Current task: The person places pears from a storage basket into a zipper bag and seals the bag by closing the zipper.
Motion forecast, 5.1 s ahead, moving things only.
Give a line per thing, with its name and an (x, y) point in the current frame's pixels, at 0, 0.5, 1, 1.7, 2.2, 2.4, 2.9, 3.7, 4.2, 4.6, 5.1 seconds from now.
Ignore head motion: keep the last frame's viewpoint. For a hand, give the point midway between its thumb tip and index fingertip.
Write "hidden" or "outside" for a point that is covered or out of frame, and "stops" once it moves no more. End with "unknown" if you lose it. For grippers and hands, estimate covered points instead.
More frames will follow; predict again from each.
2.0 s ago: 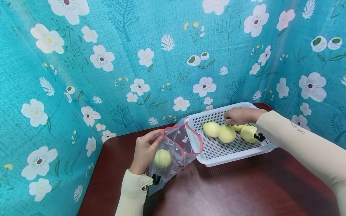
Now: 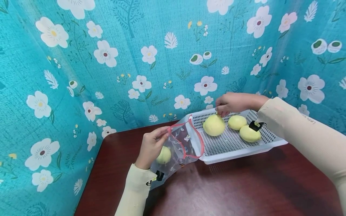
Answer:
yellow-green pear: (214, 125) (207, 124) (200, 129) (194, 130) (193, 132) (191, 132) (186, 132) (181, 140) (173, 160) (173, 162) (174, 165)
left hand: (174, 132) (174, 131) (176, 132) (171, 127) (175, 128) (176, 128) (175, 129) (176, 128) (176, 129) (173, 128) (162, 124)
right hand: (221, 112) (212, 110) (204, 113) (199, 116) (201, 119) (201, 118) (198, 122) (195, 132) (198, 132) (201, 131) (205, 129)

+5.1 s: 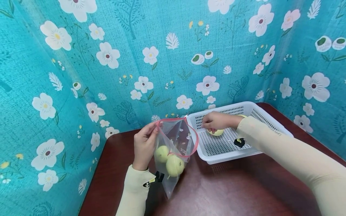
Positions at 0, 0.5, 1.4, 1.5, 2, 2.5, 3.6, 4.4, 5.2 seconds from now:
clear zipper bag with red seal: (174, 151) (174, 156) (177, 156) (178, 157) (178, 157) (179, 158) (175, 144) (177, 141) (180, 145)
yellow-green pear: (162, 154) (170, 157) (167, 154) (167, 153) (168, 153) (168, 154) (172, 147) (168, 141) (169, 142)
yellow-green pear: (175, 166) (175, 175) (174, 173) (172, 173) (172, 172) (171, 172) (176, 163) (173, 156) (173, 156)
yellow-green pear: (216, 131) (216, 131) (216, 129) (217, 130) (218, 130) (221, 129) (217, 121) (206, 117) (194, 128)
left hand: (163, 125) (160, 125) (169, 127) (171, 127) (174, 130) (177, 131) (164, 113) (172, 113) (174, 119)
right hand: (207, 129) (213, 122) (207, 126) (207, 128) (211, 128) (218, 126) (217, 116) (201, 109) (196, 120)

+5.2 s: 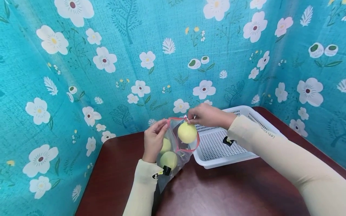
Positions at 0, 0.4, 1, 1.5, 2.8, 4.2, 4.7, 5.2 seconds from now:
yellow-green pear: (187, 133) (187, 135) (182, 138) (180, 141) (175, 150) stops
left hand: (170, 123) (170, 123) (171, 124) (172, 124) (172, 125) (175, 129) stops
right hand: (192, 124) (194, 126) (196, 133) (195, 138) (196, 136) (208, 134) (218, 132) (227, 129)

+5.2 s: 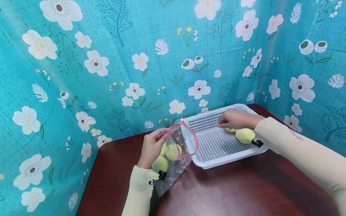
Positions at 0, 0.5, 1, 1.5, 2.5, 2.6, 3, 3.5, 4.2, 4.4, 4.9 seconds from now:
yellow-green pear: (231, 130) (231, 130) (232, 127) (226, 126) (226, 124) (225, 125) (215, 124) (213, 125) (209, 123) (208, 123) (200, 122)
right hand: (223, 129) (226, 125) (225, 127) (225, 127) (227, 123) (227, 122) (225, 119) (224, 119) (223, 116) (221, 116) (217, 115)

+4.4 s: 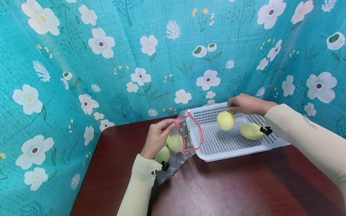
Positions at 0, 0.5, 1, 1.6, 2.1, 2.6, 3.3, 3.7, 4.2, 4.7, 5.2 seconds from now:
yellow-green pear: (226, 121) (222, 119) (213, 117) (205, 117) (198, 119) (193, 125) (188, 130) (185, 133) (182, 141) (183, 143) (185, 144)
right hand: (231, 111) (227, 110) (219, 107) (211, 106) (203, 107) (198, 113) (196, 119) (196, 124) (195, 131) (196, 133) (202, 131)

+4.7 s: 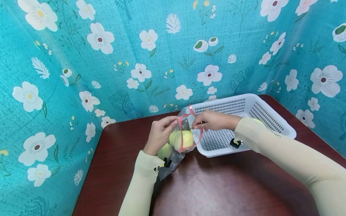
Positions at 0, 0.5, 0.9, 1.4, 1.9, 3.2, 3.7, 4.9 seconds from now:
clear zipper bag with red seal: (178, 145) (179, 144) (179, 144) (178, 143) (179, 133) (181, 136) stops
yellow-green pear: (164, 151) (165, 151) (165, 152) (164, 151) (179, 152) (175, 153) stops
yellow-green pear: (184, 140) (186, 140) (185, 141) (185, 140) (184, 131) (185, 138) stops
left hand: (182, 120) (180, 119) (179, 118) (176, 118) (167, 114) (171, 116) stops
right hand: (197, 129) (203, 127) (207, 130) (204, 127) (192, 107) (207, 107) (227, 106) (253, 117)

